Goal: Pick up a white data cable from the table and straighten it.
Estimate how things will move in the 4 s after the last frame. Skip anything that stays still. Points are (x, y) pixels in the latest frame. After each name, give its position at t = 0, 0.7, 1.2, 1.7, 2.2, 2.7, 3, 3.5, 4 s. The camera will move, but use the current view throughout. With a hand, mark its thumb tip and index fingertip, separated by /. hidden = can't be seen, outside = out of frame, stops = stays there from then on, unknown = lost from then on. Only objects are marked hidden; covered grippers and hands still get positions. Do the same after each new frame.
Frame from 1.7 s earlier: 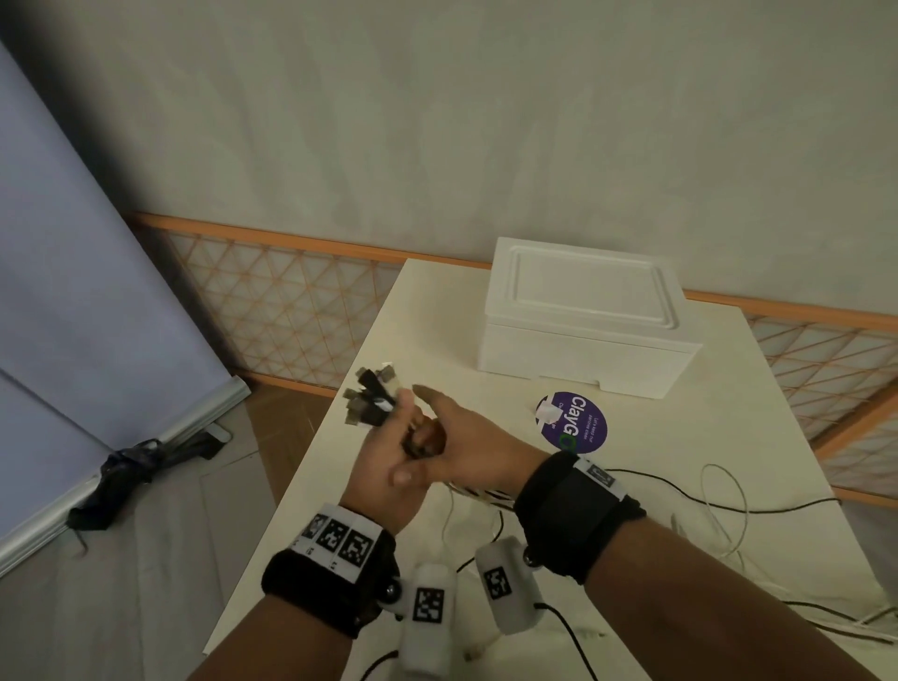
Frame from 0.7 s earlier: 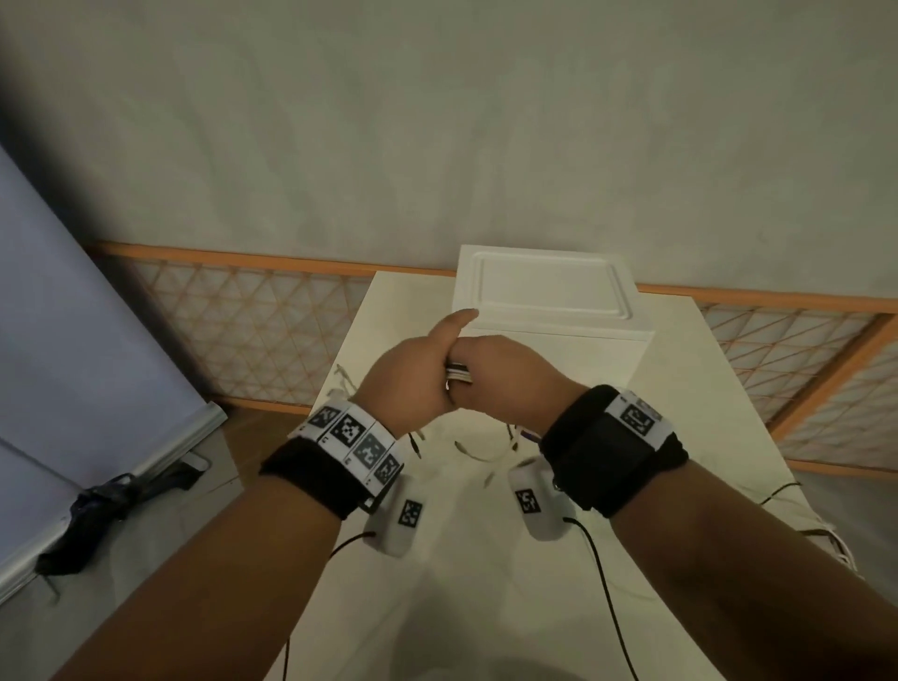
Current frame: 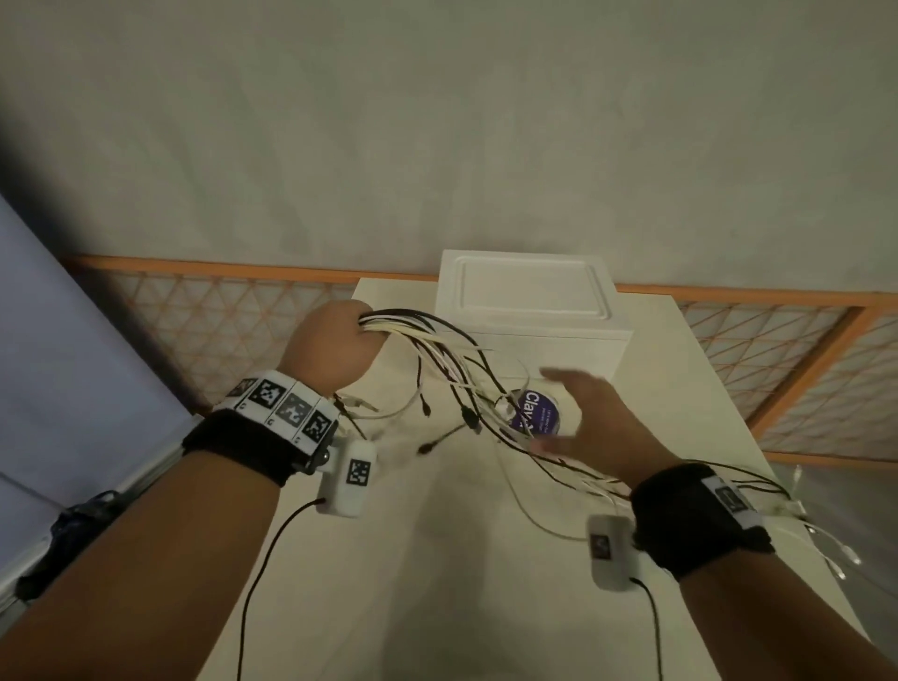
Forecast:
bundle of black and white data cables: (456, 362) (455, 327) (472, 318) (487, 279) (478, 331) (482, 306) (465, 336) (496, 331) (493, 333)
left hand: (384, 321)/(367, 347) (360, 281)/(361, 300) (369, 269)/(367, 287) (438, 274)/(446, 282) (401, 286)/(408, 295) (457, 308)/(463, 311) (455, 388)/(420, 329) (436, 305)/(426, 319) (423, 287)/(410, 309)
right hand: (527, 439)/(541, 376) (498, 468)/(515, 402) (579, 449)/(585, 451) (498, 333)/(508, 325) (590, 469)/(611, 445) (476, 338)/(480, 284) (503, 366)/(507, 373) (546, 417)/(556, 389) (589, 441)/(603, 379)

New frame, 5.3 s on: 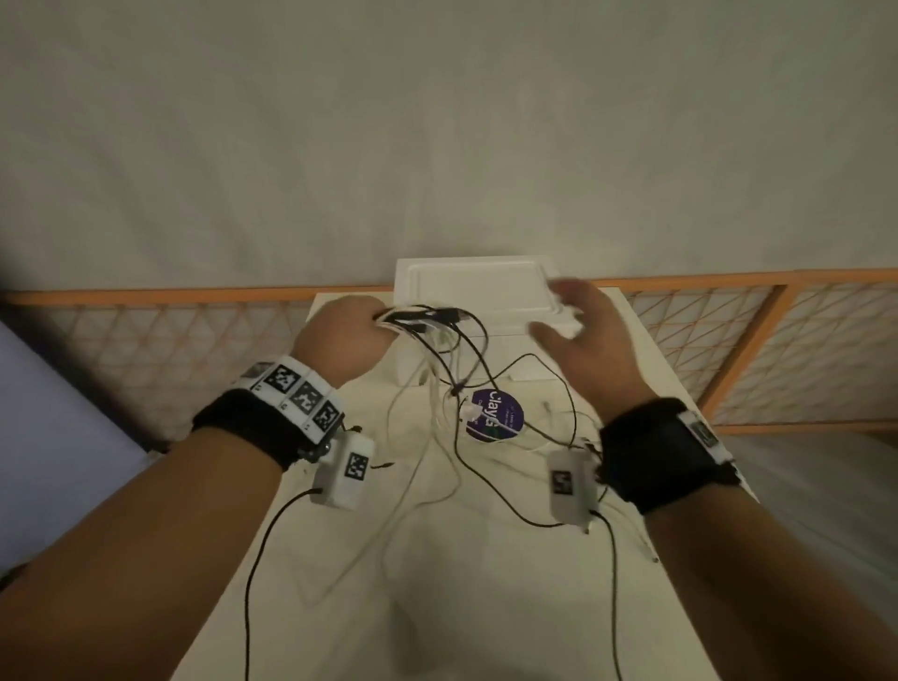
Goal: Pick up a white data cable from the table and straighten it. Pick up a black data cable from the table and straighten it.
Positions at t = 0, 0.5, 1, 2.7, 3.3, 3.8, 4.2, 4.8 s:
bundle of black and white data cables: (442, 344) (410, 340) (410, 412) (385, 434) (447, 422) (483, 412) (443, 416) (439, 447)
left hand: (393, 322)/(381, 342) (416, 357)/(375, 334) (344, 359)/(343, 375) (365, 335)/(373, 372) (340, 341)/(358, 363) (411, 350)/(430, 355) (296, 357)/(318, 383) (373, 353)/(389, 371)
right hand: (534, 326)/(546, 286) (434, 338)/(436, 344) (432, 450)/(441, 433) (385, 487)/(376, 400) (556, 418)/(543, 363) (416, 408)/(400, 398) (525, 429)/(531, 420) (446, 427)/(448, 378)

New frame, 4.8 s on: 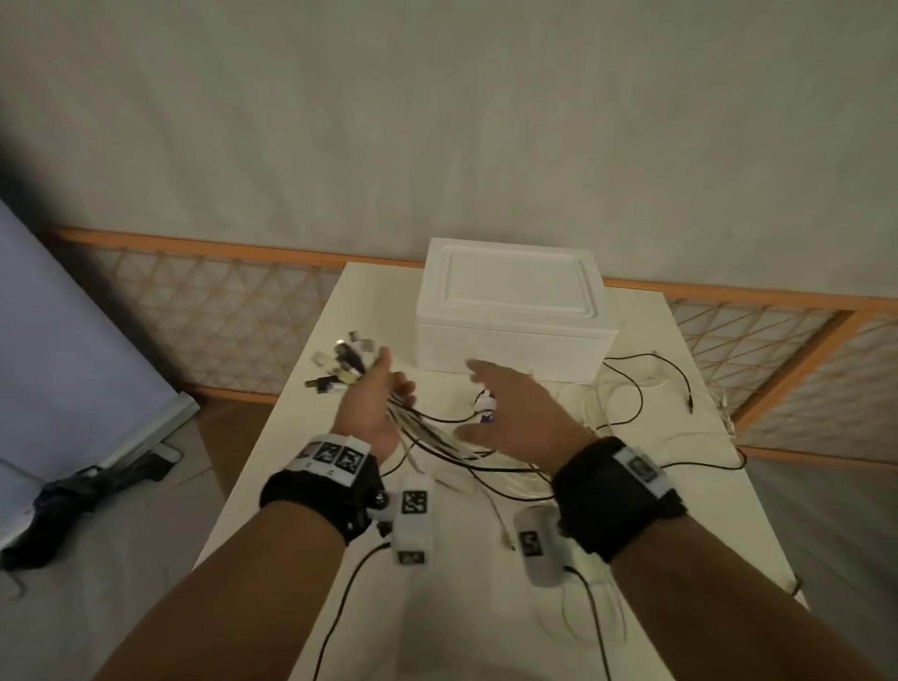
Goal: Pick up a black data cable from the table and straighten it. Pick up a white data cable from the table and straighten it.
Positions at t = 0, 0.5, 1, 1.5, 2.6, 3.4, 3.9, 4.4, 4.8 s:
bundle of black and white data cables: (449, 447) (442, 427) (422, 455) (385, 426) (412, 419) (408, 428) (413, 428) (423, 418) (421, 424)
left hand: (393, 342)/(407, 362) (305, 350)/(321, 369) (420, 374)/(429, 388) (350, 373)/(370, 366) (420, 418)/(420, 410) (403, 390)/(418, 390) (428, 389)/(431, 397) (393, 395)/(403, 390) (414, 416)/(422, 410)
right hand: (458, 428)/(467, 376) (563, 456)/(566, 449) (398, 450)/(405, 363) (398, 444)/(403, 437) (410, 437)/(413, 427) (409, 440)/(412, 425) (411, 432)/(400, 411) (412, 436)/(416, 416) (406, 440)/(410, 422)

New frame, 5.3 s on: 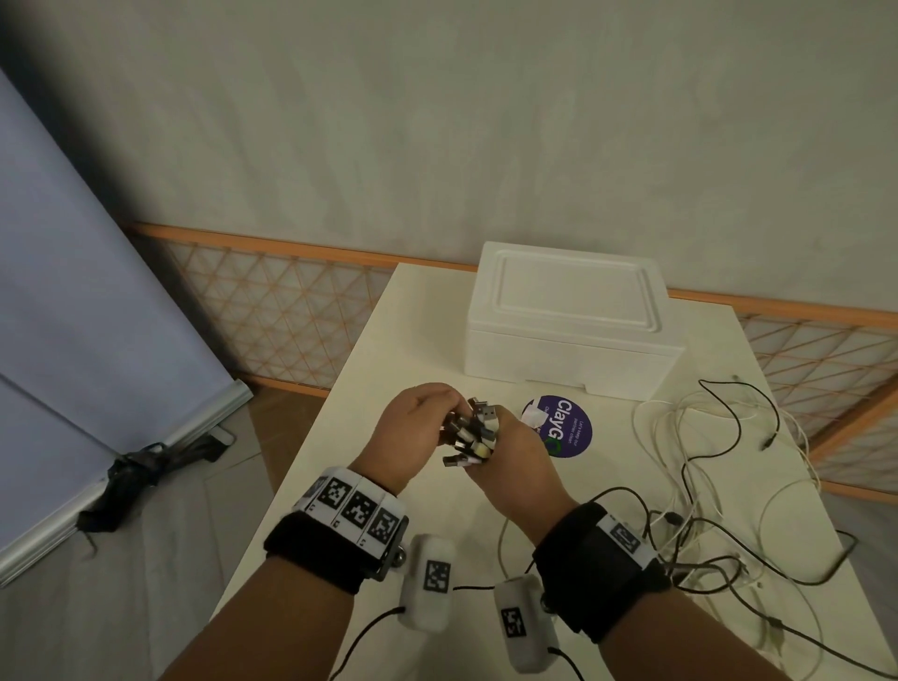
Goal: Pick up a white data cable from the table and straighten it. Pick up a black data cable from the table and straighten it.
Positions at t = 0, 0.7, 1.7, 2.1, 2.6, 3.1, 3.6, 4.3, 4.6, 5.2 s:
bundle of black and white data cables: (473, 435) (468, 445) (487, 399) (472, 404) (479, 494) (480, 490) (483, 500) (474, 477) (477, 486) (480, 479)
left hand: (452, 401)/(467, 418) (461, 421)/(467, 424) (498, 455)/(491, 390) (490, 423)/(501, 411) (500, 432)/(499, 439) (473, 435)/(465, 417) (494, 425)/(498, 470) (482, 408)/(483, 395) (483, 399)/(477, 387) (500, 407)/(496, 392)
right hand: (466, 447)/(468, 426) (454, 457)/(462, 432) (458, 421)/(461, 393) (427, 421)/(441, 395) (425, 397)/(415, 350) (418, 413)/(412, 422) (419, 403)/(439, 422) (481, 426)/(462, 354) (445, 458)/(434, 380) (485, 369)/(467, 353)

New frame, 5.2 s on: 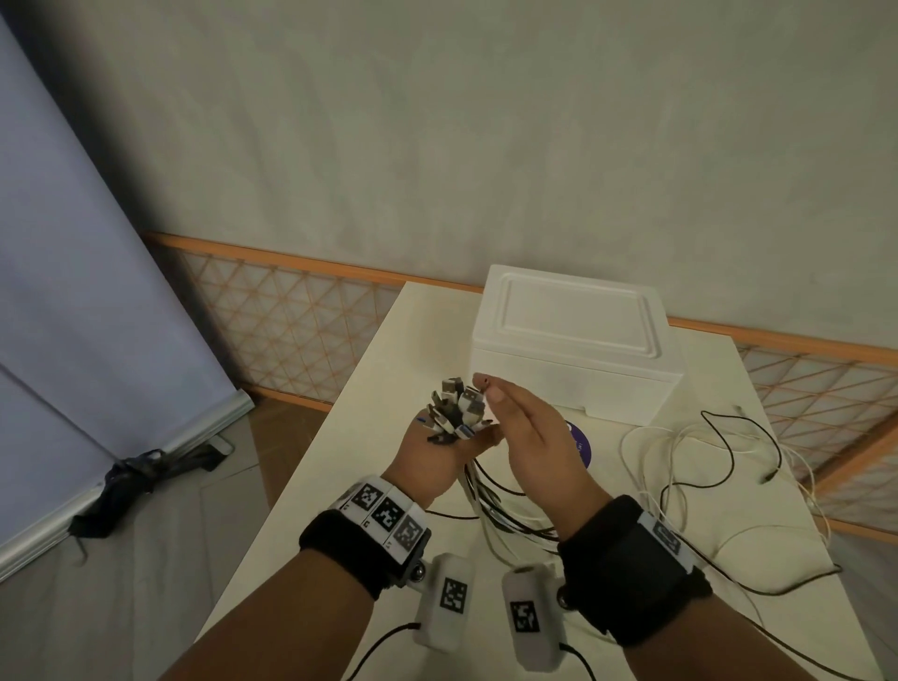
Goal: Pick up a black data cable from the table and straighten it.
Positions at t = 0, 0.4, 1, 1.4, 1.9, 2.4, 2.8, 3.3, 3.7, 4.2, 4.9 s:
bundle of black and white data cables: (480, 491) (478, 497) (477, 500) (482, 506) (448, 428) (449, 414) (466, 448) (505, 447) (485, 434) (487, 442) (526, 452)
left hand: (502, 422)/(499, 407) (496, 457)/(498, 443) (501, 467)/(503, 454) (485, 466)/(502, 418) (458, 374)/(469, 377) (490, 395)/(496, 411) (471, 383)/(492, 418) (430, 344)/(432, 374) (439, 340)/(447, 373) (454, 357)/(467, 397) (397, 301)/(410, 345)
right hand: (489, 384)/(472, 369) (470, 392)/(449, 373) (459, 398)/(443, 392) (425, 429)/(408, 417) (431, 438)/(435, 401) (458, 421)/(451, 409) (457, 461)/(458, 460) (542, 476)/(549, 465) (499, 441)/(489, 443) (493, 421)/(476, 427) (643, 526)/(648, 518)

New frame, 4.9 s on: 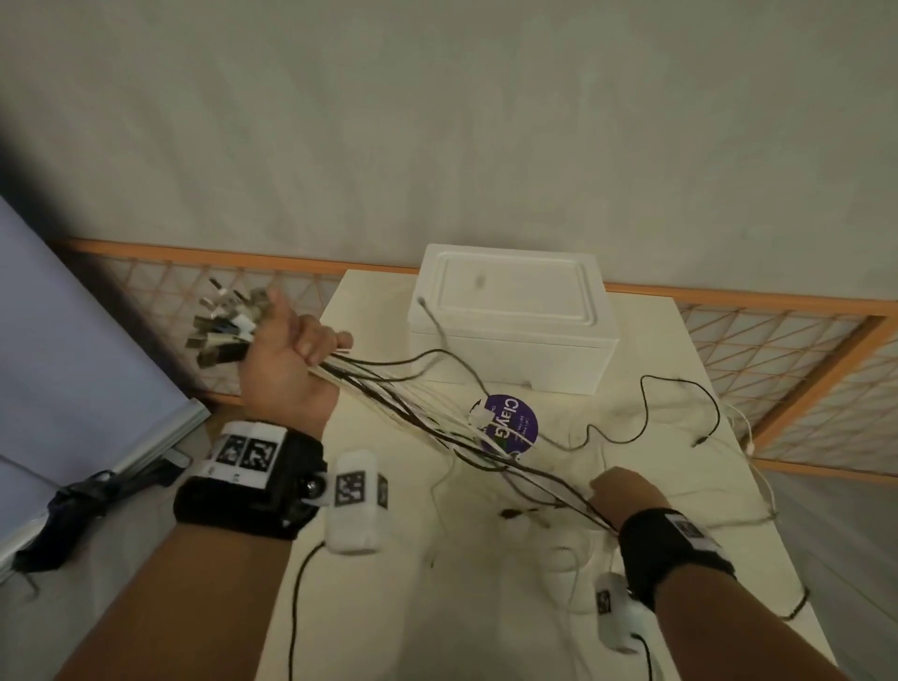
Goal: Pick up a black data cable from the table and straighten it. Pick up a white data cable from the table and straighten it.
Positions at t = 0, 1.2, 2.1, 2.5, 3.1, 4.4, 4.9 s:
bundle of black and white data cables: (456, 435) (461, 451) (451, 466) (444, 479) (424, 441) (430, 364) (427, 433)
left hand: (283, 289)/(300, 336) (374, 330)/(377, 356) (401, 340)/(395, 375) (443, 417)/(444, 388) (404, 348)/(421, 350) (429, 412)/(410, 429) (412, 426)/(408, 429)
right hand: (587, 494)/(594, 485) (515, 485)/(520, 441) (512, 389)/(506, 397) (363, 376)/(355, 354) (417, 476)/(410, 437) (435, 363)/(462, 355) (433, 484)/(421, 386)

